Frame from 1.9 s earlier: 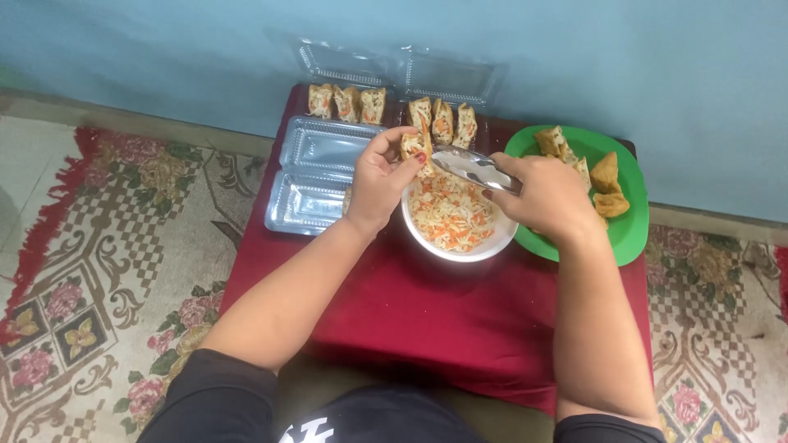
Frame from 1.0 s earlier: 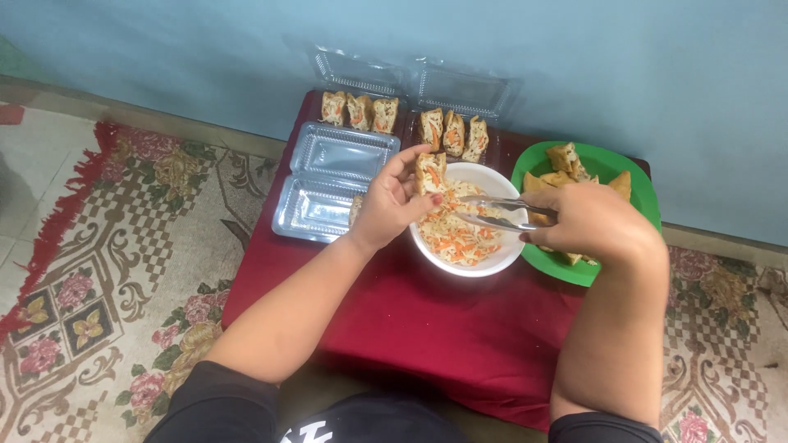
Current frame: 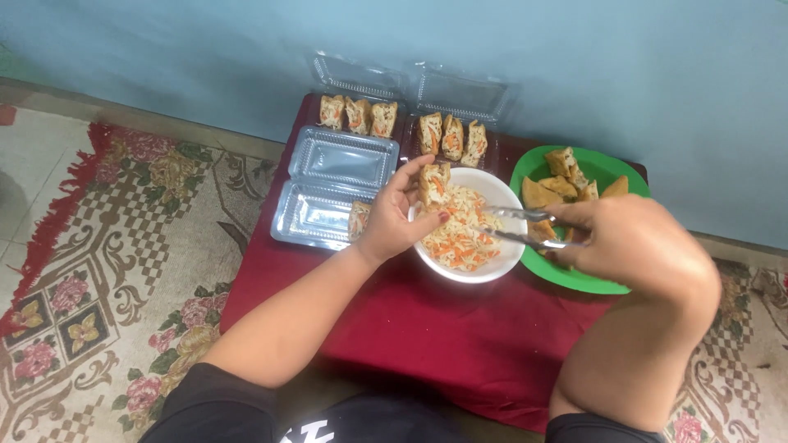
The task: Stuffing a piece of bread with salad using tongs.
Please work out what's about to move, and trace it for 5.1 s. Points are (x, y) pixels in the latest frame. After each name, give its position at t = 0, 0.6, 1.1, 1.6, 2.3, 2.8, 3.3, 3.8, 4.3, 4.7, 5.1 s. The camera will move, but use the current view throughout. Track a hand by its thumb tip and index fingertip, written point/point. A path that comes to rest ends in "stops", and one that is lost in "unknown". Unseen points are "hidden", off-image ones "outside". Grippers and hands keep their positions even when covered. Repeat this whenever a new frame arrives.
metal tongs: (527, 228) (519, 225) (544, 204) (545, 194) (499, 224) (505, 243) stops
left hand: (440, 221)/(432, 159) (439, 225)/(434, 159) (441, 216)/(432, 159) (443, 215)/(436, 159) (446, 213)/(429, 154) (444, 210)/(427, 154) (445, 210)/(427, 153) (444, 202)/(425, 151) stops
right hand: (559, 252)/(555, 218) (555, 257)/(542, 223) (580, 238)/(575, 193) (576, 220)/(571, 179) (509, 246)/(521, 215) (590, 253)/(560, 213) (537, 276)/(537, 241) (556, 260)/(543, 226) (530, 161)/(525, 150) (499, 151)/(499, 147) (514, 139)/(515, 141)

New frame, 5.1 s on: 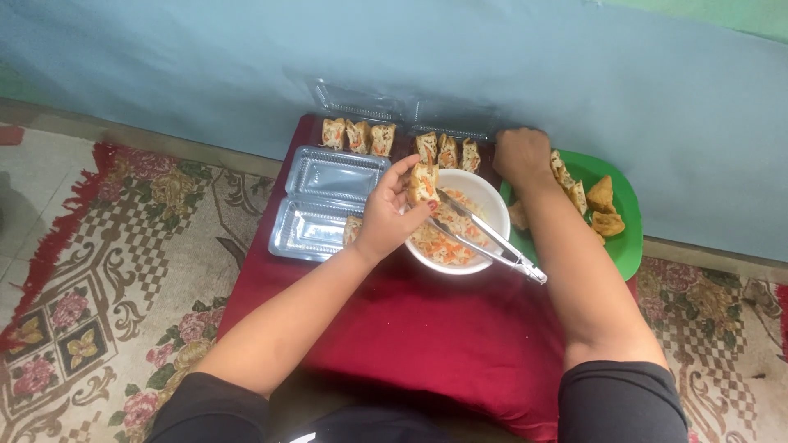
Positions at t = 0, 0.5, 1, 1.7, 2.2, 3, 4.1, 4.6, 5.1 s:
metal tongs: (490, 240) (490, 240) (475, 235) (496, 234) (499, 230) (501, 223) (510, 226) (509, 227) (511, 233)
piece of fried bread with salad filling: (422, 185) (426, 186) (427, 201) (433, 210) (430, 204) stops
left hand: (438, 209)/(420, 159) (439, 206)/(423, 158) (442, 215)/(432, 171) (449, 224)/(441, 190) (283, 127)/(270, 140) (322, 160)/(322, 152) (321, 105)/(328, 104) (321, 105)/(332, 69) (404, 170)/(404, 175)
right hand: (505, 150)/(506, 152) (493, 252)/(507, 199) (480, 266)/(494, 233) (529, 260)/(531, 223) (537, 256)/(523, 217) (548, 254)/(536, 219) (548, 257)/(535, 214) stops

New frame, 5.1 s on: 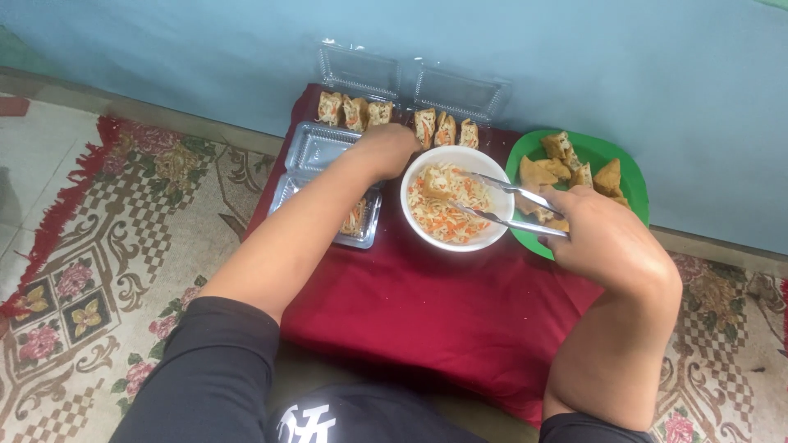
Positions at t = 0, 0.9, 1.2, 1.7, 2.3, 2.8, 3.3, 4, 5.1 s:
metal tongs: (517, 207) (516, 206) (520, 206) (538, 206) (527, 210) (547, 207) (494, 194) (483, 193) (486, 178)
piece of fried bread with salad filling: (438, 183) (438, 186) (440, 186) (445, 164) (444, 174) (440, 166) (427, 152) (429, 152) (422, 155)
left hand: (410, 154)/(410, 160) (419, 193)/(424, 191) (422, 192)/(424, 195) (434, 185)/(434, 166) (435, 204)/(433, 137) (428, 182)/(436, 139) (425, 165)/(414, 127) (427, 166)/(418, 128) (422, 181)/(419, 138)
right hand: (553, 242)/(543, 196) (559, 241)/(549, 209) (569, 240)/(556, 206) (579, 245)/(571, 204) (583, 251)/(567, 203) (562, 238)/(584, 213) (526, 222)/(523, 185) (514, 209)/(504, 188) (524, 211)/(518, 181)

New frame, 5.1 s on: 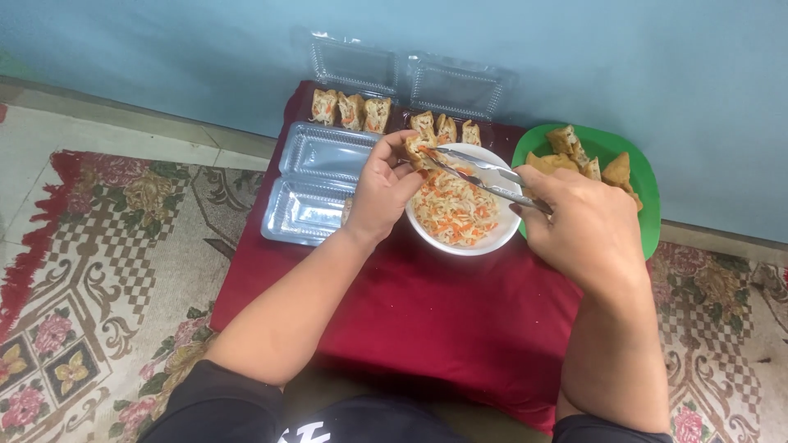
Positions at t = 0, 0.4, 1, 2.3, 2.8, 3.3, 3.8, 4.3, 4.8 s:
metal tongs: (489, 176) (511, 177) (526, 189) (515, 200) (512, 205) (499, 202) (524, 194) (490, 173) (508, 178)
right hand: (530, 210)/(523, 177) (563, 219)/(548, 169) (587, 235)/(575, 184) (562, 236)/(548, 189) (563, 237)/(542, 200) (538, 228)/(527, 201) (576, 220)/(557, 188) (534, 206)/(528, 172) (555, 216)/(543, 171)

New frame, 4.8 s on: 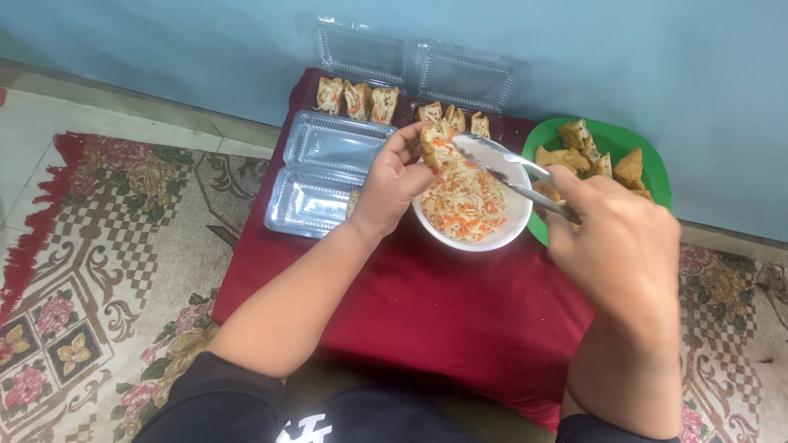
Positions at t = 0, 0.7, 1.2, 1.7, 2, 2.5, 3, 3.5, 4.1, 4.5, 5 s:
metal tongs: (518, 175) (518, 187) (517, 196) (512, 200) (515, 199) (512, 196) (518, 193) (522, 195) (522, 194) (500, 190) (509, 182)
left hand: (429, 176)/(429, 125) (431, 166)/(431, 139) (428, 163)/(432, 143) (433, 165)/(436, 149) (431, 167)/(436, 140) (427, 182)/(433, 137) (427, 175)/(433, 138) (430, 172)/(434, 144) (427, 167)/(432, 146) (430, 162)/(427, 140) (430, 163)/(426, 139)
right hand: (566, 214)/(554, 168) (571, 227)/(562, 179) (572, 237)/(562, 191) (567, 233)/(554, 192) (569, 226)/(557, 199) (565, 223)/(553, 194) (572, 230)/(562, 187) (578, 237)/(567, 190) (576, 235)/(562, 192) (543, 216)/(535, 193) (548, 201)/(538, 192)

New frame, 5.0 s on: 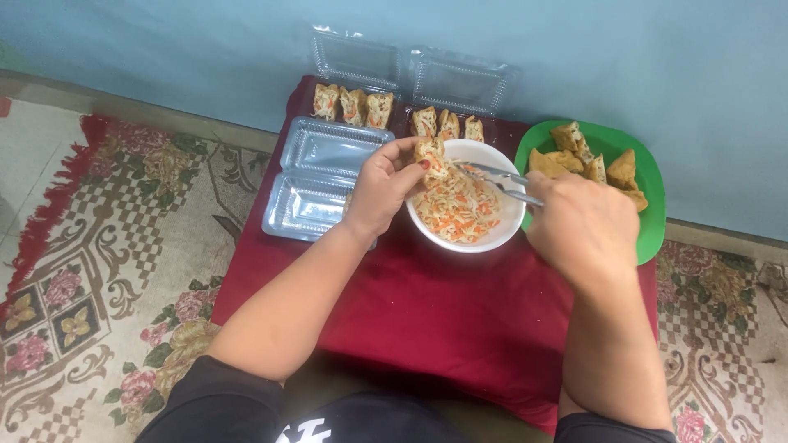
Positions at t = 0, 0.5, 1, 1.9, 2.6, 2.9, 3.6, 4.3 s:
metal tongs: (507, 183) (520, 175) (508, 187) (520, 195) stops
left hand: (428, 165)/(425, 142) (423, 171)/(426, 144) (424, 172)/(435, 151) (431, 173)/(432, 150) (433, 189)/(436, 141) (431, 176)/(439, 148) (431, 181)/(436, 147) (426, 169)/(434, 149)
right hand: (546, 202)/(536, 193) (578, 212)/(562, 165) (564, 212)/(546, 172) (590, 229)/(566, 182) (591, 236)/(566, 179) stops

